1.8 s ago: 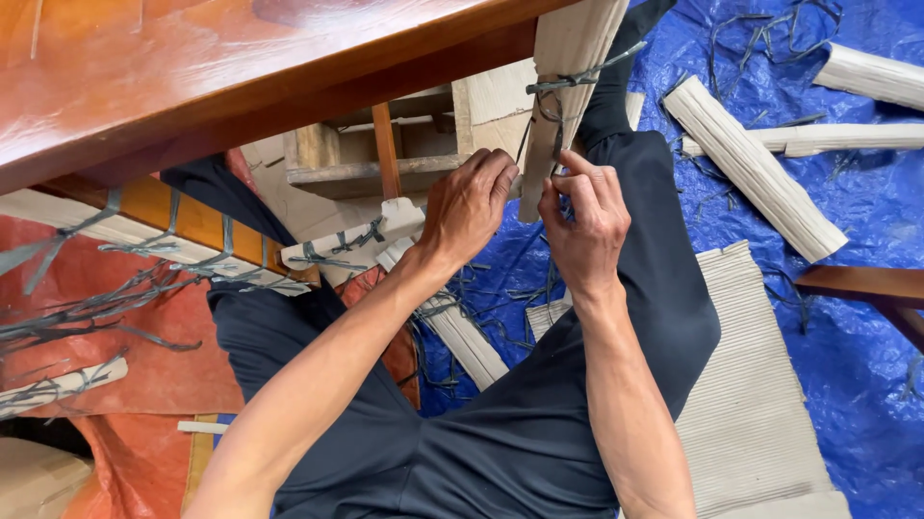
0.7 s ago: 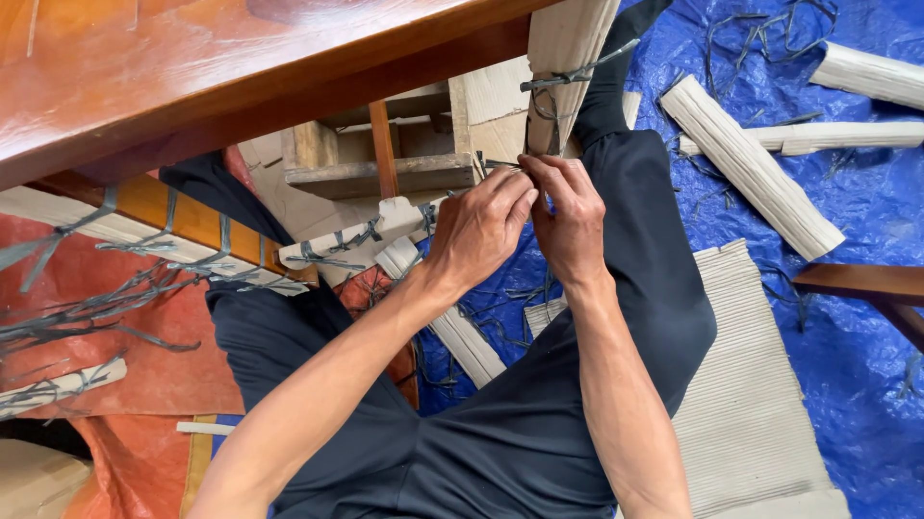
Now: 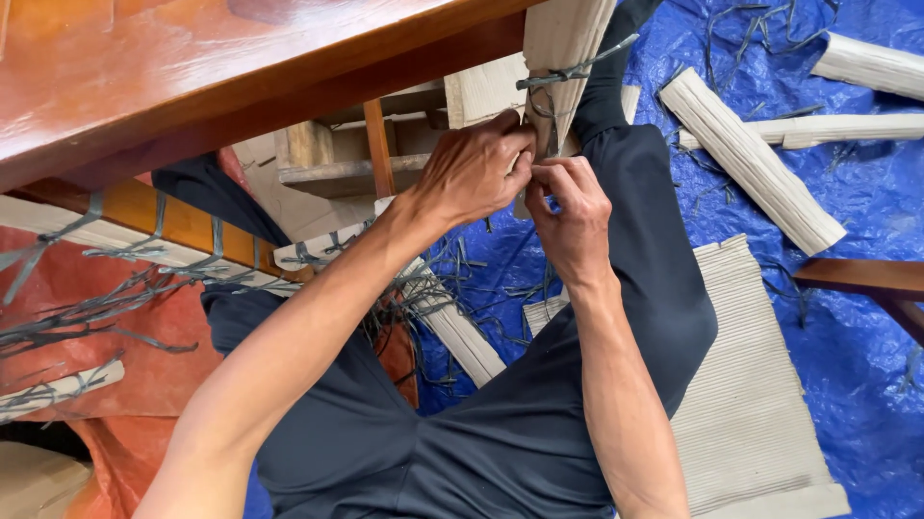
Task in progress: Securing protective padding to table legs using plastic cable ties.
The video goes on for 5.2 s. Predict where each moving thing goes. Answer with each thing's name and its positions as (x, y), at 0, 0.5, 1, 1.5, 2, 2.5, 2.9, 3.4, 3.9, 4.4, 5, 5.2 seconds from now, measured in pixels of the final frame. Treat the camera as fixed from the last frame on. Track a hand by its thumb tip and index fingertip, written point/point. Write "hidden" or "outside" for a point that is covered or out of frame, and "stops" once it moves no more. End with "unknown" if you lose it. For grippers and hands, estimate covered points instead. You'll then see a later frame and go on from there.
left hand: (528, 153)/(517, 155) (529, 177)/(531, 153) (522, 196)/(521, 186) (534, 156)/(530, 149) (535, 150)/(540, 159) (512, 125)/(509, 129) (515, 121)/(512, 128) (505, 117)/(502, 120) (527, 146)/(521, 142) (527, 144)/(525, 142) (523, 141)/(519, 144) (521, 143)/(516, 141)
right hand: (533, 183)/(533, 170) (536, 167)/(541, 167) (539, 165)/(539, 170) (541, 177)/(542, 168) (548, 172)/(544, 159) (571, 158)/(569, 161) (549, 153)/(573, 142) (542, 164)/(548, 166) (546, 161)/(549, 169) (522, 175)/(510, 179) (532, 157)/(525, 162) (531, 161)/(526, 158)

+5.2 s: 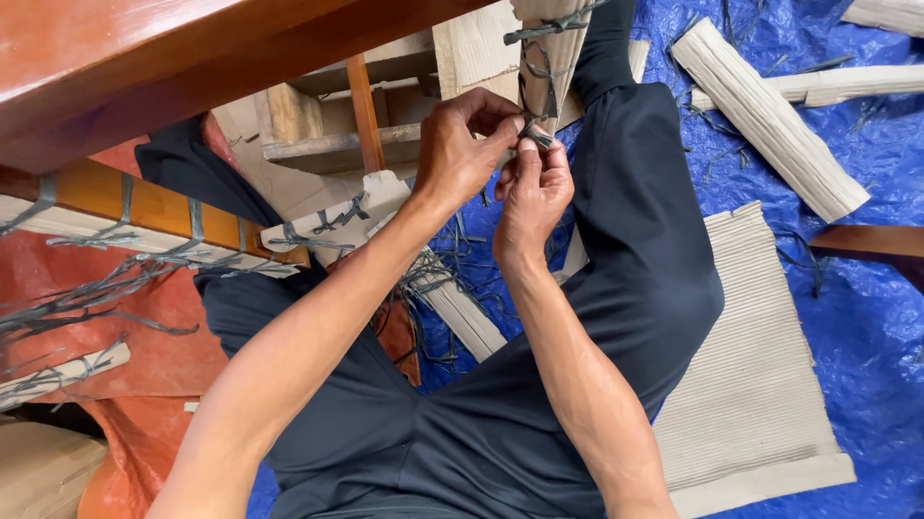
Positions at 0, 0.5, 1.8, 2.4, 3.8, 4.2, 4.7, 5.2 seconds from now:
grey plastic tie strip: hidden hidden (457, 237) (449, 241) (562, 117) (511, 102) (499, 121) (504, 139)
left hand: (518, 118)/(514, 117) (523, 122)/(519, 116) (410, 282)/(409, 272) (432, 280)/(425, 254) (481, 104)/(495, 49) (502, 105)/(500, 103) (471, 138)/(464, 147) (490, 175)/(488, 183)
right hand: (530, 138)/(524, 135) (545, 128)/(528, 140) (478, 211)/(474, 212) (464, 225)/(461, 229) (544, 84)/(542, 81) (549, 102)/(553, 102) (560, 165)/(562, 163) (536, 188)/(528, 171)

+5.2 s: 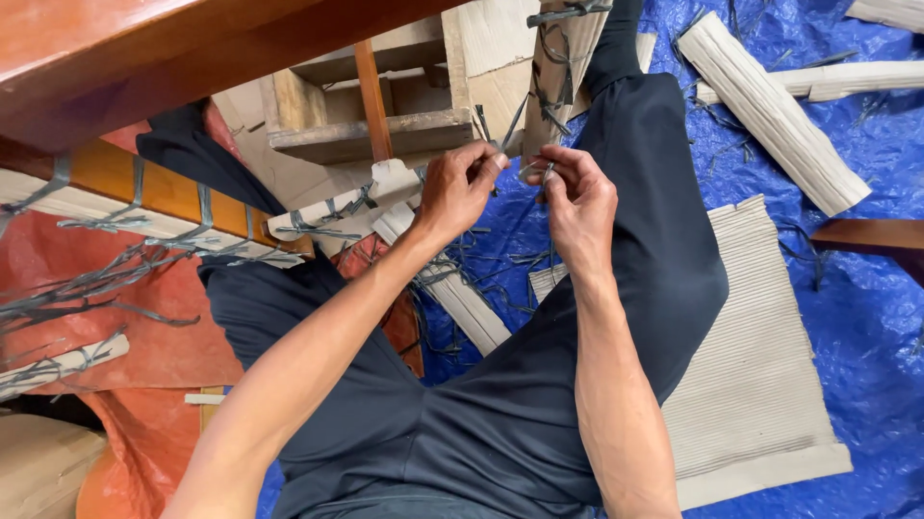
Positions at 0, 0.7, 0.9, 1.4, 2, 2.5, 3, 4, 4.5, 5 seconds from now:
grey plastic tie strip: (517, 121) (507, 171) (502, 173) (492, 172) (502, 162) (489, 177) (505, 149) (505, 156) (515, 165) (665, 217)
left hand: (502, 157)/(499, 166) (511, 155)/(524, 167) (520, 150)/(529, 164) (530, 165)/(521, 164) (495, 130)/(492, 141) (496, 135)/(499, 142) (524, 170)/(523, 177) (527, 171)/(521, 182) (502, 173)/(498, 189) (493, 120)/(486, 128)
right hand: (548, 170)/(540, 153) (511, 196)/(514, 193) (504, 199)/(508, 200) (499, 200)/(502, 198) (506, 199)/(508, 204) (495, 200)/(500, 203) (542, 185)/(537, 182) (482, 238)/(485, 235) (542, 170)/(531, 141) (702, 88)/(704, 102)

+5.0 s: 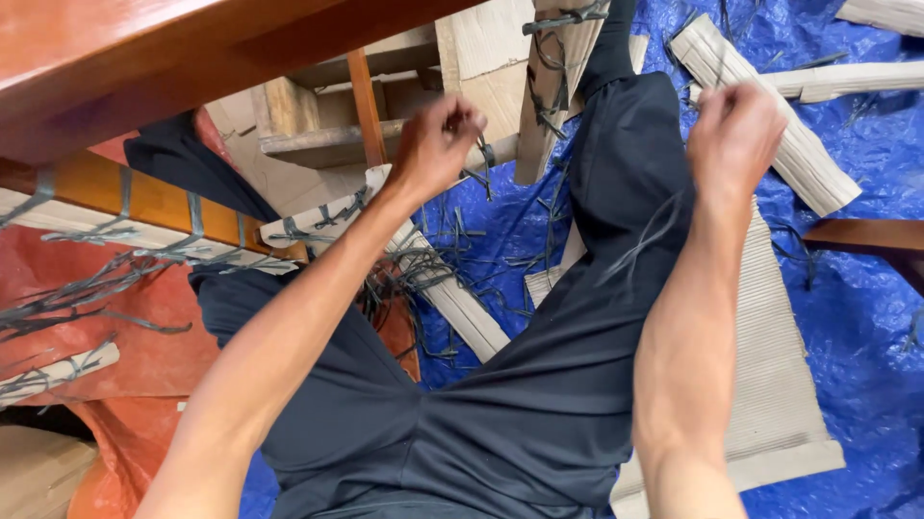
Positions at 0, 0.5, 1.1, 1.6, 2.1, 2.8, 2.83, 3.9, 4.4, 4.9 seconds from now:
grey plastic tie strip: (661, 219) (524, 70) (514, 119) (509, 162) (512, 158) (510, 156) (510, 155) (525, 160) (525, 142) (506, 153)
left hand: (488, 121)/(482, 129) (529, 73)/(529, 61) (497, 136)/(492, 138) (488, 177)/(484, 177) (504, 206)/(509, 206) (504, 198)/(512, 210) (504, 199)/(512, 210) (501, 169)/(508, 182) (490, 173)/(498, 182) (509, 167)/(513, 193)
right hand: (699, 90)/(701, 104) (558, 82)/(561, 74) (561, 169)/(550, 160) (536, 167)/(539, 156) (520, 150)/(527, 144) (524, 148)/(526, 146) (526, 145)/(528, 144) (540, 178)/(534, 166) (545, 138)/(540, 126) (520, 160)/(505, 131)

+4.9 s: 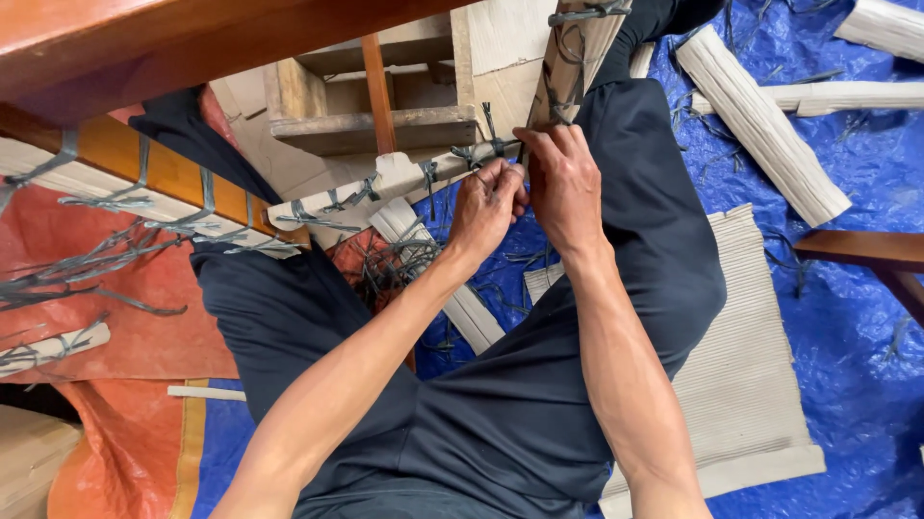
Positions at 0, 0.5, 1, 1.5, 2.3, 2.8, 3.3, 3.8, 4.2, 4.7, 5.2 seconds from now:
grey plastic tie strip: (520, 153) (527, 144) (543, 148) (539, 141) (544, 125) (549, 138) (543, 148) (537, 155) (549, 142) (548, 135) (542, 132)
left hand: (521, 167)/(523, 193) (509, 140)/(526, 126) (536, 133)/(517, 145) (512, 115)/(514, 120) (492, 65)/(495, 75) (534, 123)/(526, 120) (543, 131)/(539, 133) (543, 137)/(541, 138) (541, 139)/(537, 135) (540, 135)/(533, 133) (534, 134)/(528, 135)
right hand: (534, 160)/(522, 132) (532, 155)/(529, 142) (542, 158)/(548, 141) (556, 152)/(557, 161) (562, 130)/(570, 147) (565, 141)/(552, 152) (549, 159)/(533, 168) (586, 147)/(590, 145) (556, 143)/(552, 153) (560, 138)/(567, 140) (549, 142)/(552, 132)

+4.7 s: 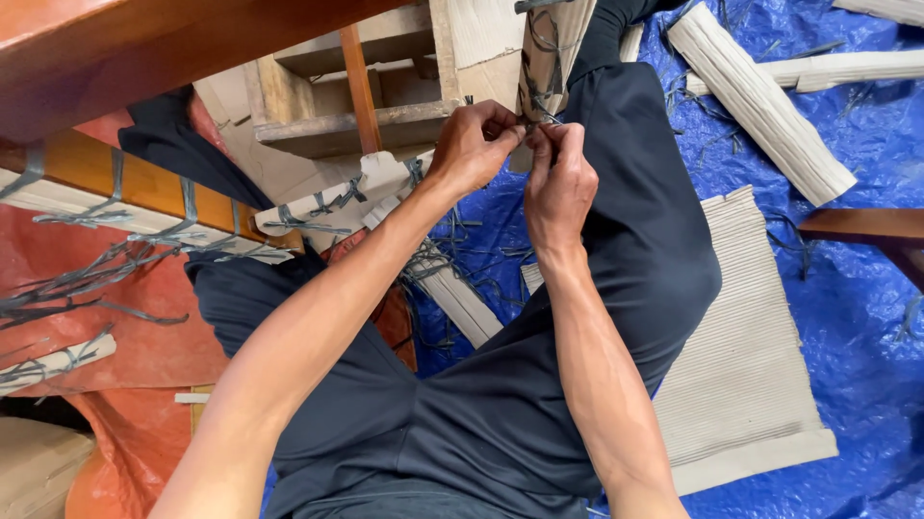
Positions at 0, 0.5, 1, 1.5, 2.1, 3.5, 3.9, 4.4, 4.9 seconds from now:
grey plastic tie strip: (531, 128) (524, 125) (520, 129) (537, 122) (541, 125) (534, 94) stops
grey plastic tie strip: hidden hidden hidden hidden hidden (417, 234) (384, 224) (546, 190) (571, 125)
left hand: (522, 129)/(515, 128) (515, 129)/(510, 130) (508, 120)/(510, 115) (521, 132)/(518, 122) (500, 116)/(495, 111) (383, 282)/(378, 275) (374, 267)/(355, 240) (427, 304)/(428, 314) (467, 193)/(467, 176)
right hand: (539, 132)/(546, 134) (528, 137)/(530, 127) (525, 133)/(531, 127) (536, 124)/(533, 134) (586, 125)/(578, 131) (427, 223)/(431, 230) (404, 205)/(402, 221) (604, 99)/(580, 106) (556, 72)/(559, 75)

